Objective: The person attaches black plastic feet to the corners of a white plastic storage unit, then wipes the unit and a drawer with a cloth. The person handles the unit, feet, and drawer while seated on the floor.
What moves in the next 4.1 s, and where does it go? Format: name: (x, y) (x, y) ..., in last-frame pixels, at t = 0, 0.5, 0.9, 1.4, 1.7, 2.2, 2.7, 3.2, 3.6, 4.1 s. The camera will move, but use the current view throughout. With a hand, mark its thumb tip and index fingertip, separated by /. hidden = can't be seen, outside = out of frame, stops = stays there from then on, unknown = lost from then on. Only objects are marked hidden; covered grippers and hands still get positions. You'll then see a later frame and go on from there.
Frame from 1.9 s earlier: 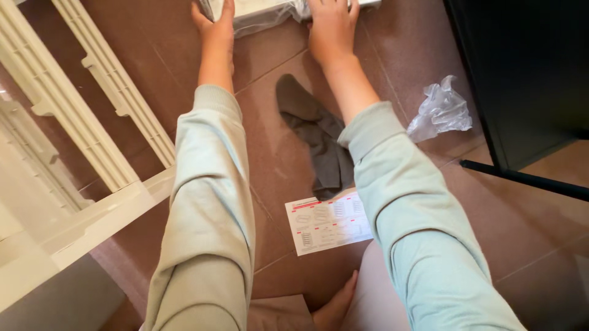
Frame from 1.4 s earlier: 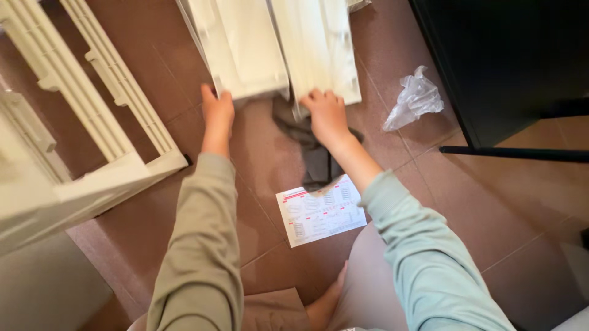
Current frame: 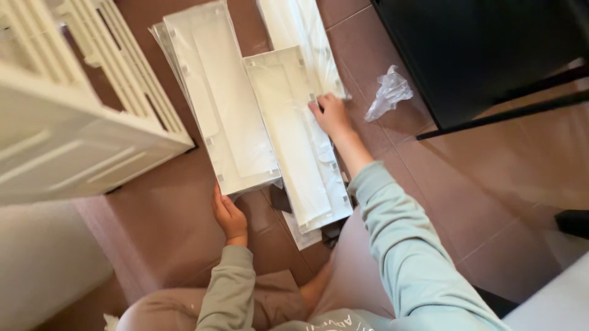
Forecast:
stack of plastic-wrapped white panels: (219, 99) (236, 124) (233, 150) stops
plastic-wrapped white panel: (297, 138) (308, 155) (293, 110) (277, 106) (262, 119) (247, 242) stops
plastic-wrapped white panel: (304, 37) (304, 37) (304, 37) (315, 80) (302, 231) stops
left hand: (226, 196)/(220, 182) (229, 217)/(221, 208) (257, 150)/(253, 139) (274, 150)/(262, 140) (252, 202)/(237, 186) outside unknown
right hand: (311, 106)/(317, 104) (331, 157)/(335, 152) (321, 105)/(324, 97) (315, 127)/(316, 128) (305, 144)/(306, 137) outside unknown

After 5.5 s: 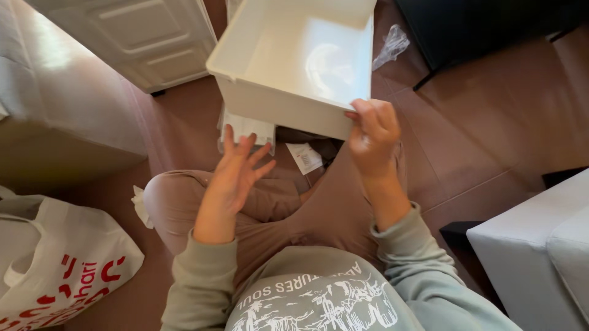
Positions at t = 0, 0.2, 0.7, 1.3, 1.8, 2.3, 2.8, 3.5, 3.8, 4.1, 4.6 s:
white plastic drawer: (296, 60) (273, 59) (264, 61) (243, 76) (300, 94) (332, 93) (321, 102) (315, 103) (317, 99) (310, 103) (326, 95)
dark gray cloth: (318, 147) (318, 147) (330, 139) (345, 130) (237, 131) (257, 121) (262, 172) (389, 126) (278, 189) (368, 123) (259, 135)
left hand: (239, 140)/(230, 127) (260, 118)/(251, 120) (244, 111)/(255, 116) (225, 142)/(220, 134) (236, 177)/(229, 154) (263, 171)/(250, 140) (256, 164)/(244, 139) (250, 163)/(241, 141) (253, 152)/(241, 131) (248, 164)/(238, 140) (256, 170)/(243, 141)
right hand: (357, 114)/(353, 104) (325, 112)/(319, 101) (329, 110)/(336, 104) (346, 107)/(345, 106) (244, 149)/(223, 127) (269, 136)/(256, 116) (301, 164)/(291, 150) (373, 129)/(379, 116) (285, 182)/(287, 170) (365, 118)/(372, 106) (255, 136)/(249, 115)

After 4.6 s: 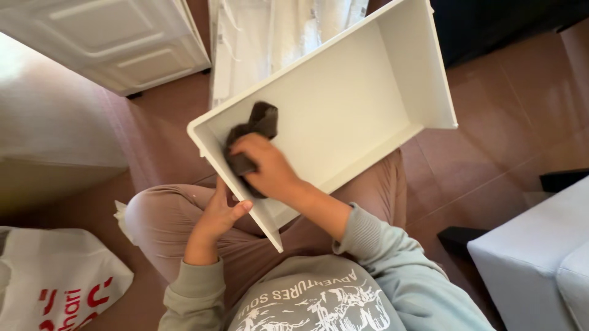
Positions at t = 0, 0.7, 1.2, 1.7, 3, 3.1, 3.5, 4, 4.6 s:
white plastic drawer: (327, 115) (301, 142) (325, 96) (288, 119) (346, 138) (333, 147) (301, 149) (213, 91) (211, 109)
dark gray cloth: (250, 138) (405, 38) (510, 63) (465, 271) (360, 102) (347, 150) (395, 36) (269, 208) (336, 140)
left hand: (249, 204)/(233, 162) (222, 217)/(207, 165) (187, 150)/(173, 133) (281, 135)/(292, 113) (307, 180)/(311, 144) (299, 195)/(298, 156) (262, 209)/(269, 178) (209, 171)/(211, 142) (165, 178)/(202, 137)
right hand: (247, 166)/(239, 144) (403, 47)/(416, 14) (482, 63)/(538, 45) (377, 215)/(420, 186) (321, 139)/(320, 79) (315, 159)/(308, 110) outside (282, 217)/(271, 206) (327, 139)/(336, 126)

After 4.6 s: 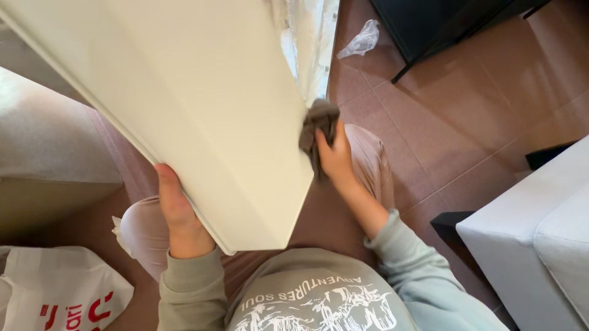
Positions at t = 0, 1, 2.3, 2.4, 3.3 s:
white plastic drawer: (198, 106) (253, 137) (215, 78) (222, 76) (219, 13)
dark gray cloth: (318, 129) outside (304, 198) (303, 204) (342, 71)
left hand: (159, 169)/(193, 134) (207, 197)/(223, 177) (179, 129)/(184, 100) (185, 122)/(190, 95) (208, 47)/(203, 43)
right hand: (314, 133)/(321, 119) outside (310, 188)/(305, 170) (311, 194)/(305, 178) (362, 45)/(369, 36)

